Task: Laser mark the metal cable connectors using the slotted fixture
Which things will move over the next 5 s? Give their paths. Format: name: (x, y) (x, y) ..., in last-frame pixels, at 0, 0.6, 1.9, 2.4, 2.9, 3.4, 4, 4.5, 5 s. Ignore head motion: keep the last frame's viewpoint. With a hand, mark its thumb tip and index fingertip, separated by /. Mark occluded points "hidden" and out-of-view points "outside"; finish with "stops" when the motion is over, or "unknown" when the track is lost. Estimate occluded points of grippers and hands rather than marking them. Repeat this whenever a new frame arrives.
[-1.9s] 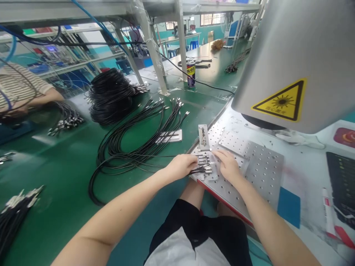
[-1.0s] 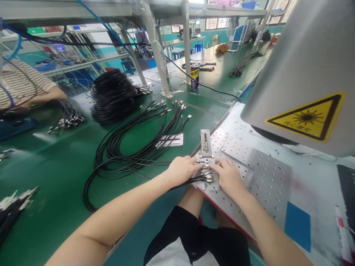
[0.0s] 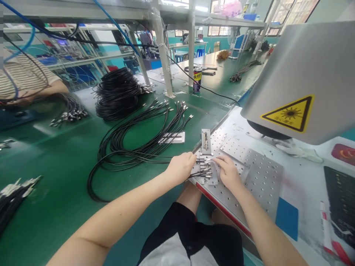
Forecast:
left hand: (191, 163)/(191, 165) (194, 166)/(197, 165) (195, 168)/(195, 172) (196, 170)/(196, 172) (198, 170)/(203, 169) (199, 174)/(199, 172) (197, 174)/(196, 177) (199, 175)/(203, 173) (196, 180)/(196, 181)
right hand: (224, 167)/(212, 160) (224, 171)/(210, 166) (226, 173)/(212, 167) (225, 174)/(211, 169) (222, 173)/(211, 170) (223, 173)/(211, 172) (224, 175)/(212, 173) stops

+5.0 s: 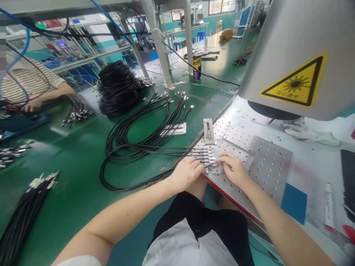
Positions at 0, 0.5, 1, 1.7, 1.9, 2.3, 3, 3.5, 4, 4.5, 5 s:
left hand: (199, 168)/(199, 169) (198, 166)/(198, 168) (202, 169)/(208, 166) (201, 161)/(200, 165) (201, 162)/(201, 165) (200, 160)/(200, 164) (199, 161)/(199, 165) (201, 165)/(199, 168) (199, 165)/(199, 171) (201, 165)/(200, 169) (198, 160)/(197, 163)
right hand: (227, 162)/(216, 162) (227, 165)/(215, 167) (229, 169)/(215, 166) (221, 172)/(212, 160) (220, 172)/(212, 161) (220, 172)/(212, 161) (221, 175)/(212, 161) stops

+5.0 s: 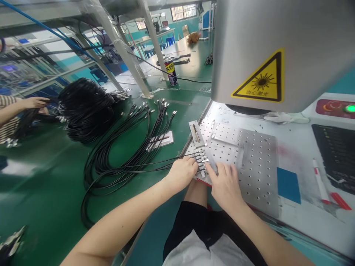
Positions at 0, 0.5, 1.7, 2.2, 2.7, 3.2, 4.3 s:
slotted metal cover plate: (196, 134) (196, 134) (196, 134) (197, 132) (197, 144) (204, 156) (221, 148)
grooved metal fixture base: (205, 160) (205, 158) (208, 161) (209, 160) (210, 165) (210, 166) (220, 153)
bunch of black cables with metal connectors: (191, 160) (191, 159) (184, 160) (186, 158) (177, 163) (175, 164) (210, 170)
left hand: (191, 167)/(192, 171) (195, 167)/(195, 172) (207, 170)/(206, 165) (208, 170)/(207, 165) (207, 164)/(205, 155) (205, 164)/(200, 159) (205, 151)/(207, 151)
right hand: (218, 177)/(207, 163) (217, 176)/(206, 164) (225, 160)/(211, 151) (199, 120)/(196, 111) (206, 135)/(197, 135) (212, 150)/(203, 149) (235, 156)/(233, 157)

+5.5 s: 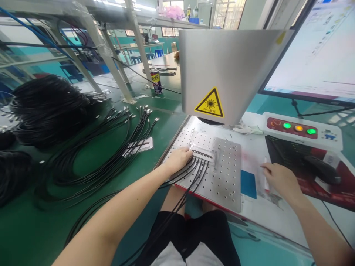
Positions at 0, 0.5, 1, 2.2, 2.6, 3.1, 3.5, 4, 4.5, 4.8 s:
white and red marker pen: (266, 176) (221, 139) (206, 142) (227, 150) (240, 170) (247, 176) stops
left hand: (189, 155)/(188, 157) (189, 155)/(189, 157) (190, 155)/(189, 157) (189, 155)/(188, 157) (189, 156)/(189, 155) (188, 156)/(186, 153) (189, 155)/(186, 154) (170, 145)/(172, 142) (168, 147)/(168, 144) (169, 148)/(169, 146)
right hand: (266, 168)/(261, 167) (215, 146)/(215, 147) (198, 146)/(200, 152) (216, 152)/(218, 158) (245, 166)/(237, 159) (218, 165)/(218, 161) (213, 162)/(216, 166) (248, 168)/(247, 167) (257, 169)/(254, 171) (255, 169)/(253, 173)

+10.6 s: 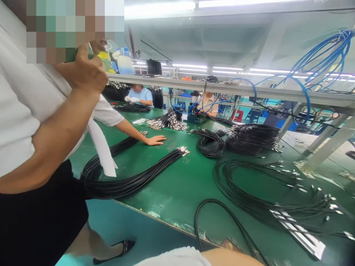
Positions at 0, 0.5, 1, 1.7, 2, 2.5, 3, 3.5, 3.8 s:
slotted metal plate: (298, 231) (298, 231) (298, 231) (298, 231) (298, 231) (298, 231) (298, 231) (296, 237) (291, 242)
single black cable: hidden hidden hidden hidden hidden hidden (284, 253) (276, 264) outside
left hand: (103, 60)/(113, 85) (206, 141)/(192, 151) outside outside outside (350, 245)/(347, 241) (308, 242)/(295, 233) (278, 238)/(280, 233) (283, 241)/(282, 239)

